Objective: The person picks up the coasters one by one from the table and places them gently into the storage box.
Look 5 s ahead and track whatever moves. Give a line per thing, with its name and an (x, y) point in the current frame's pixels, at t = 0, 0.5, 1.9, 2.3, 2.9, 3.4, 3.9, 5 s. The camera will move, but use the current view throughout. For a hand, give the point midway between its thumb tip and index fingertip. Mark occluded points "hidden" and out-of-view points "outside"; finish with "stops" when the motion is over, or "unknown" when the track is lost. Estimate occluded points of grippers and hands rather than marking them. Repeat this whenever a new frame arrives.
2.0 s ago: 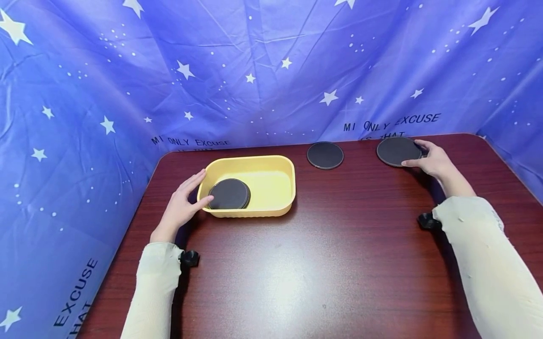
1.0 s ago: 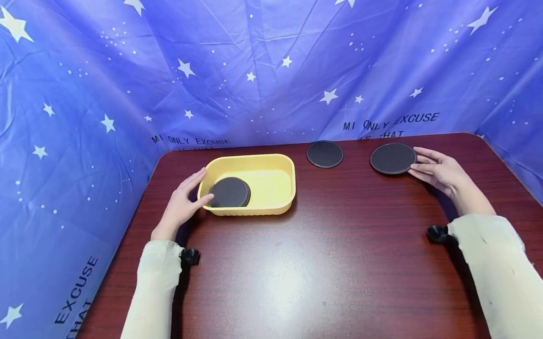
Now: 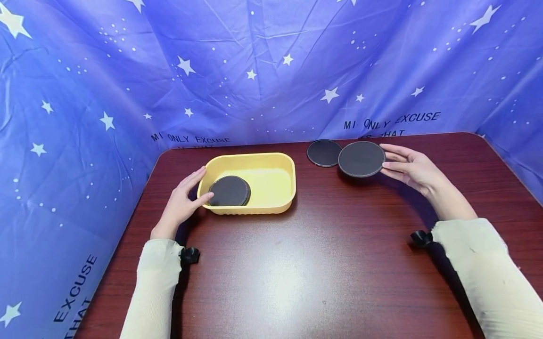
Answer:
round black coaster: (361, 159) (341, 157) (280, 168) (263, 179) (240, 188) (230, 189) stops
right hand: (389, 155) (367, 152) (302, 159) (281, 169) (257, 179) (252, 180) stops

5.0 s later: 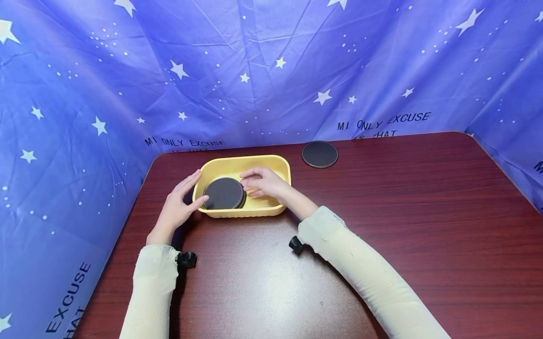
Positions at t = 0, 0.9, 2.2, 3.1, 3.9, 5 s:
right hand: (245, 181) (243, 174) (312, 138) (333, 148) (327, 153) (335, 155)

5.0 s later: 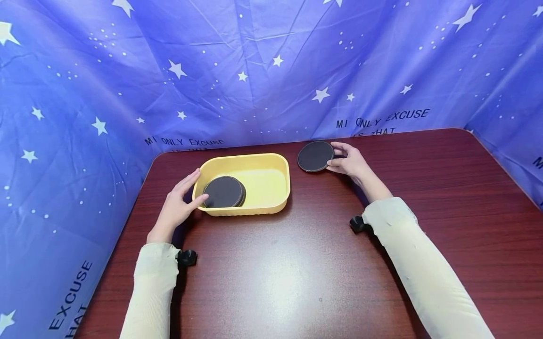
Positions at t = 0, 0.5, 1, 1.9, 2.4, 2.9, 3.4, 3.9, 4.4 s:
round black coaster: (316, 156) (314, 156) (311, 150) (289, 159) (273, 167) (250, 180) (234, 188) (225, 191) (223, 191)
right hand: (334, 153) (334, 153) (333, 146) (311, 153) (293, 160) (268, 170) (250, 179) (245, 182) (244, 181)

